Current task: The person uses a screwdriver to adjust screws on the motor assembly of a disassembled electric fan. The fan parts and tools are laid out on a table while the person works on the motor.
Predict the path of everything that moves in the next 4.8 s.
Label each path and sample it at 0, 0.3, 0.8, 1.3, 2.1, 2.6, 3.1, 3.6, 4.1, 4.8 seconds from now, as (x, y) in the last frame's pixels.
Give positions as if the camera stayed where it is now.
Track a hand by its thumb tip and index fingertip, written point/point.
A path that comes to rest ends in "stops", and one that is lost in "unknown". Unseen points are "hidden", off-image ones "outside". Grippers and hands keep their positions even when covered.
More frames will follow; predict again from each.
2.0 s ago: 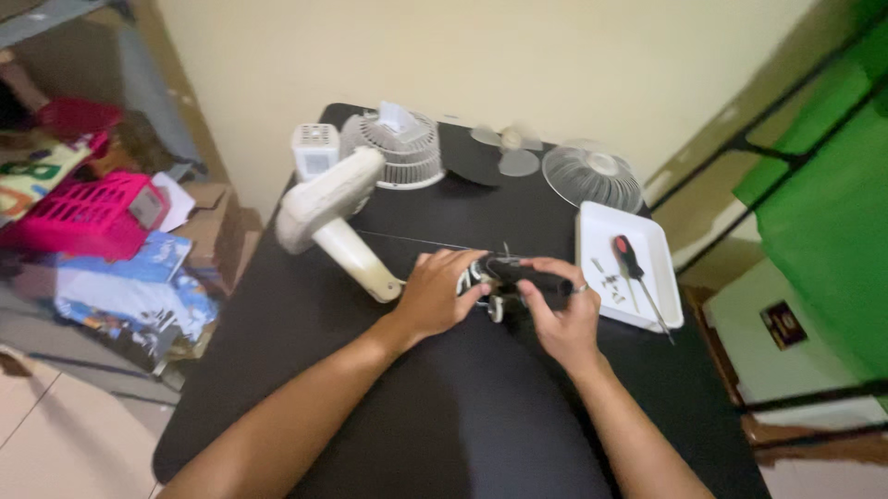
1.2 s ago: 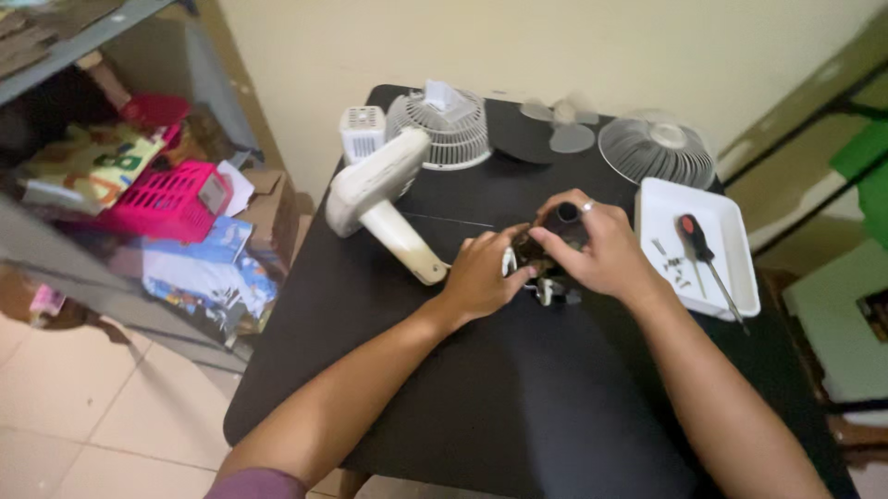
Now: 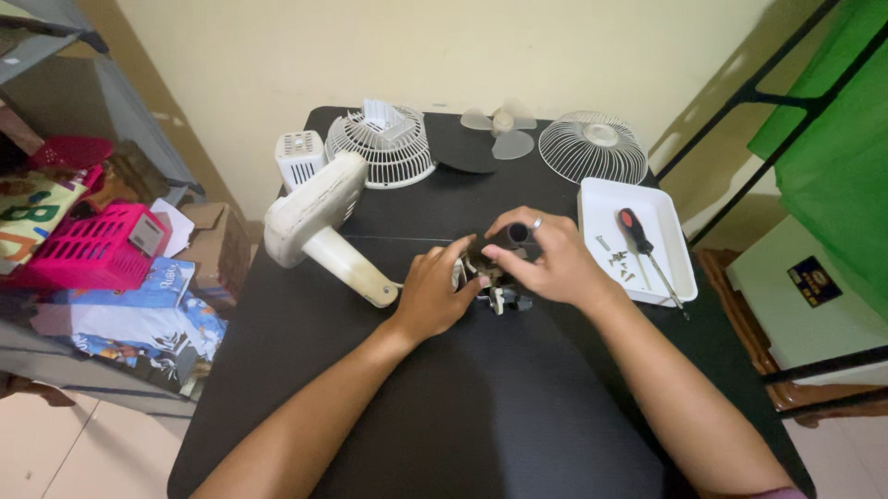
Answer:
black tubular brush tool: (505, 245) (507, 243) (511, 241) (506, 244) (505, 241) (518, 226) (516, 226) (512, 229) (510, 230) (518, 224)
right hand: (491, 252)/(497, 236) (492, 251)/(499, 236) (492, 251)/(499, 232) (489, 251)/(497, 234) (488, 251)/(496, 234) (503, 233)/(512, 213) (506, 239)/(510, 214) (505, 237)/(512, 212) (500, 235)/(507, 209) (507, 231)/(513, 208)

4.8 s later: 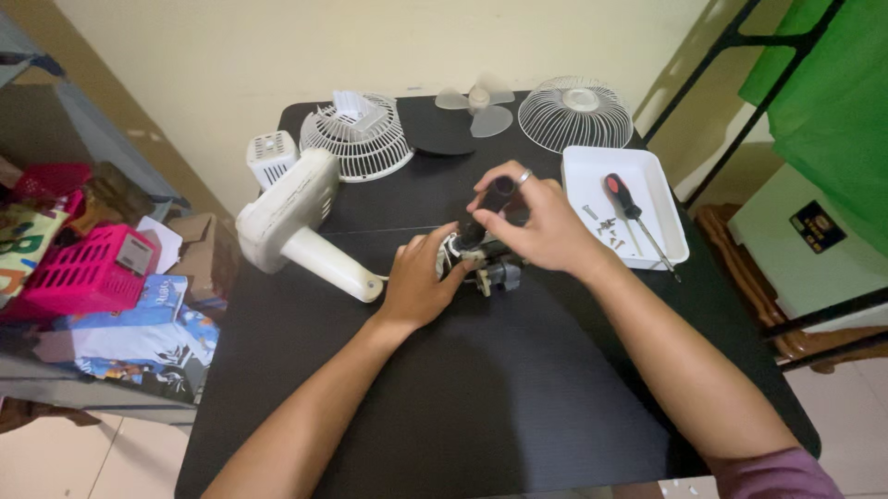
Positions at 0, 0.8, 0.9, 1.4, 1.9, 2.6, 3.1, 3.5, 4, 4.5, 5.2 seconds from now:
black tubular brush tool: (488, 208) (485, 218) (488, 215) (508, 204) (517, 197) (529, 189) (524, 191) (519, 196) (513, 199) (490, 211) (527, 192)
right hand: (479, 215)/(482, 191) (477, 225)/(476, 205) (481, 222)/(479, 200) (497, 209)/(495, 187) (509, 201)/(509, 182) (517, 196)/(522, 177) (513, 195)/(515, 175) (509, 201)/(510, 182) (502, 203)/(504, 184) (480, 217)/(480, 196) (513, 198)/(524, 181)

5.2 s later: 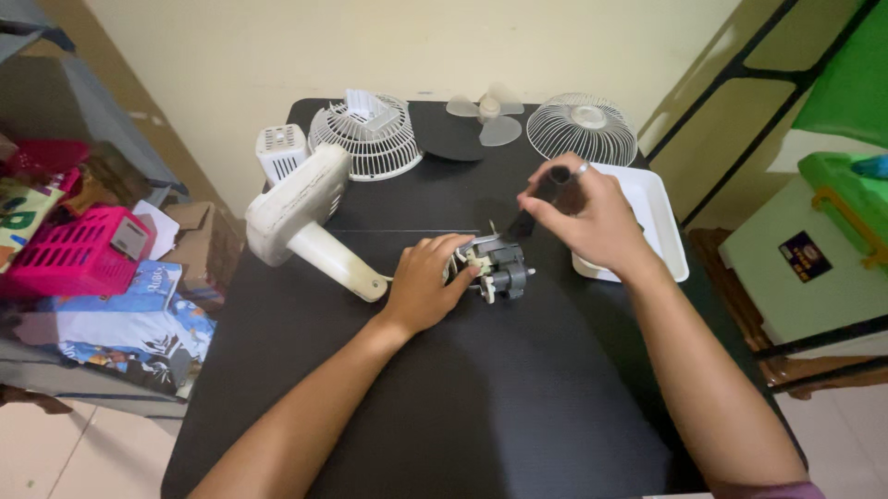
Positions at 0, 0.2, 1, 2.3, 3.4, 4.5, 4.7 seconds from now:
black tubular brush tool: (540, 201) (543, 226) (576, 240) (563, 265) (539, 267) (562, 257) (550, 260)
right hand: (526, 206)/(538, 190) (540, 230)/(551, 208) (573, 238)/(591, 214) (543, 265)/(561, 250) (533, 272)/(551, 254) (550, 256)/(568, 244) (540, 266)/(557, 247)

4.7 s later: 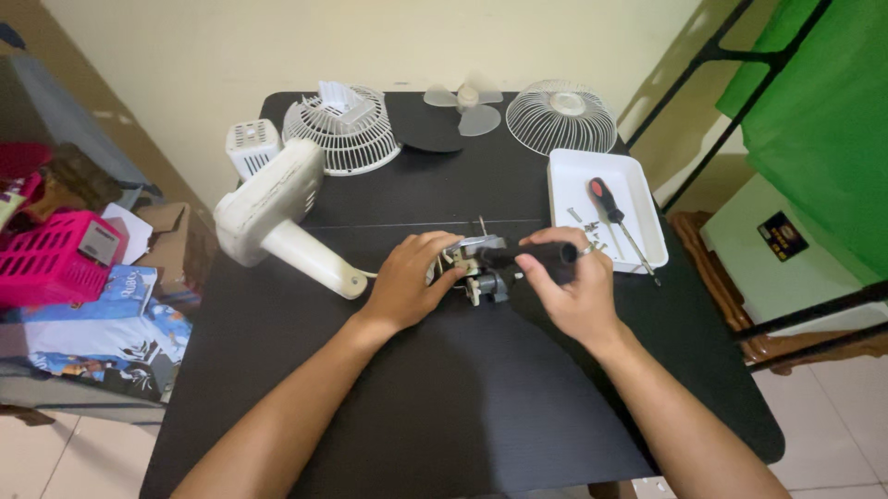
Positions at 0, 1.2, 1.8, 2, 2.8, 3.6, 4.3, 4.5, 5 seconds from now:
black tubular brush tool: (531, 255) (508, 266) (503, 267) (503, 266) (502, 266) (502, 266) (519, 266) (511, 269) (508, 268)
right hand: (521, 261)/(537, 241) (506, 275)/(523, 249) (498, 277)/(516, 249) (501, 273)/(519, 248) (499, 275)/(516, 251) (502, 274)/(518, 248) (509, 269)/(531, 245) (500, 278)/(518, 248) (497, 276)/(519, 252)

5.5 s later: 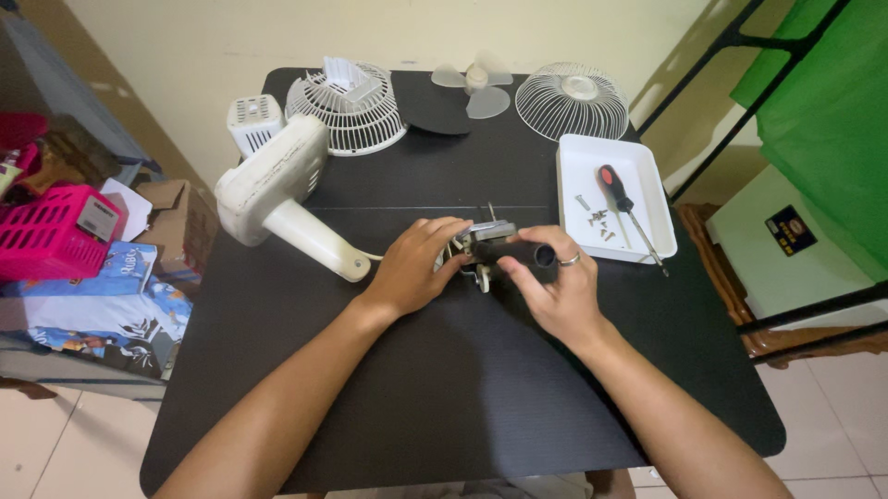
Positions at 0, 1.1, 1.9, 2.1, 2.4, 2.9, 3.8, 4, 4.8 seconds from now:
black tubular brush tool: (516, 252) (536, 243) (563, 230) (572, 225) (577, 225) (565, 224) (556, 228) (556, 234) (561, 236)
right hand: (504, 261)/(524, 235) (533, 246)/(554, 213) (555, 229)/(580, 196) (564, 224)/(588, 191) (569, 223)/(592, 192) (559, 227)/(580, 198) (543, 233)/(568, 210) (539, 235)/(564, 213) (546, 251)/(571, 227)

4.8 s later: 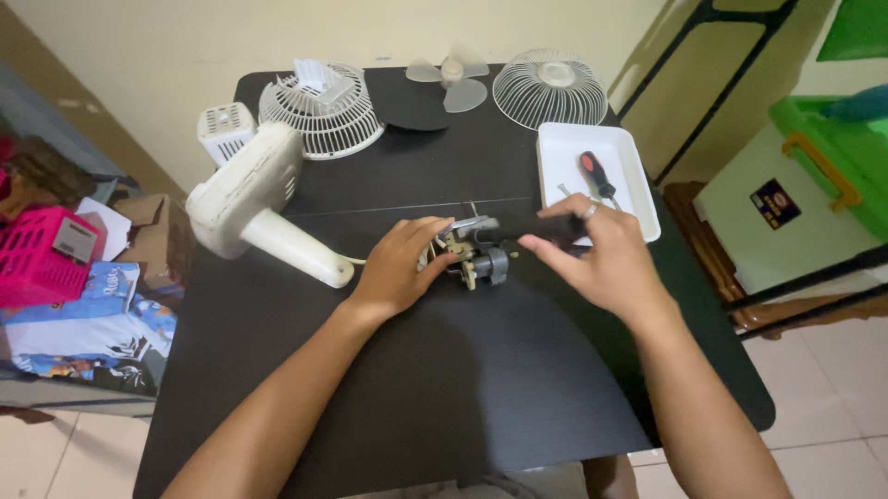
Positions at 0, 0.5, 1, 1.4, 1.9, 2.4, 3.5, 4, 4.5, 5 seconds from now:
black tubular brush tool: (541, 227) (539, 230) (515, 244) (498, 246) (495, 244) (501, 240) (530, 240) (507, 245) (547, 226) (554, 220)
right hand: (528, 243)/(551, 218) (542, 232)/(554, 215) (521, 241)/(533, 226) (510, 250)/(520, 233) (508, 248)/(517, 230) (511, 241)/(523, 225) (527, 235)/(542, 224) (509, 249)/(520, 234) (550, 221)/(567, 216) (557, 213)/(572, 209)

